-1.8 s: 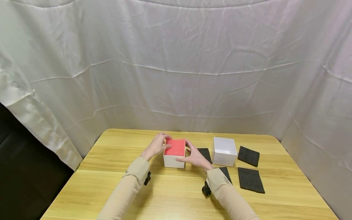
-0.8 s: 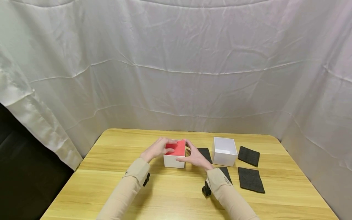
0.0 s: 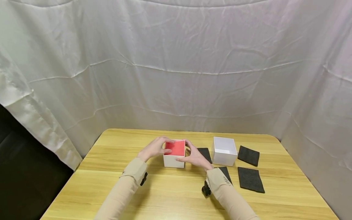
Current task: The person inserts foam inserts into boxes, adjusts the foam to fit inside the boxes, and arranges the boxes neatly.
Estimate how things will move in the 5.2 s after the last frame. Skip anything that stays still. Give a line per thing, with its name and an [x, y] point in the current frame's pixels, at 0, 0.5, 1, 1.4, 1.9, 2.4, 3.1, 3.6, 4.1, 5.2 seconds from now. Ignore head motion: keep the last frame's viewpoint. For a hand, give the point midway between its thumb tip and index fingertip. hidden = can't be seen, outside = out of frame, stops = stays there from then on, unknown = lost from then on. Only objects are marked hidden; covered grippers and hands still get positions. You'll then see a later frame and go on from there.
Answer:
left hand: [174, 147] [174, 148] [180, 148] [177, 146] [175, 146] [174, 145] [168, 142] [170, 139] [175, 137] [189, 142]
right hand: [179, 149] [179, 149] [180, 149] [180, 149] [180, 149] [179, 150] [177, 148] [180, 150] [187, 153] [227, 140]

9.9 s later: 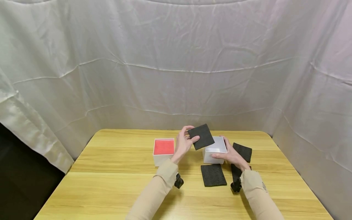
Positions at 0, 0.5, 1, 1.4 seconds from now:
black foam square: [201, 137] [206, 136] [211, 137] [214, 139]
left hand: [198, 133] [202, 132] [208, 131] [210, 133]

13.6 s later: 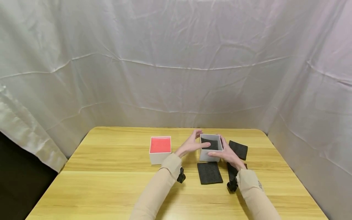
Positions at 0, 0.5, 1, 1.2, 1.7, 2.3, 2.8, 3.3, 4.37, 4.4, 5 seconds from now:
black foam square: [238, 150] [238, 150] [238, 150] [238, 150] [237, 150] [236, 149] [236, 149] [234, 145] [222, 138] [221, 138] [214, 140]
right hand: [215, 143] [215, 144] [224, 146] [231, 145] [236, 151] [236, 149] [238, 146] [239, 141] [227, 133] [226, 133] [218, 134]

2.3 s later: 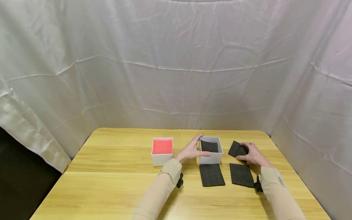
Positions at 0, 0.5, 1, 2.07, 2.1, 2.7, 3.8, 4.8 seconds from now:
black foam square: [239, 151] [239, 151] [237, 147] [224, 139] [224, 139] [216, 142] [211, 144] [211, 145]
right hand: [239, 151] [240, 148] [241, 142] [229, 134] [229, 134] [220, 136] [215, 138] [216, 138]

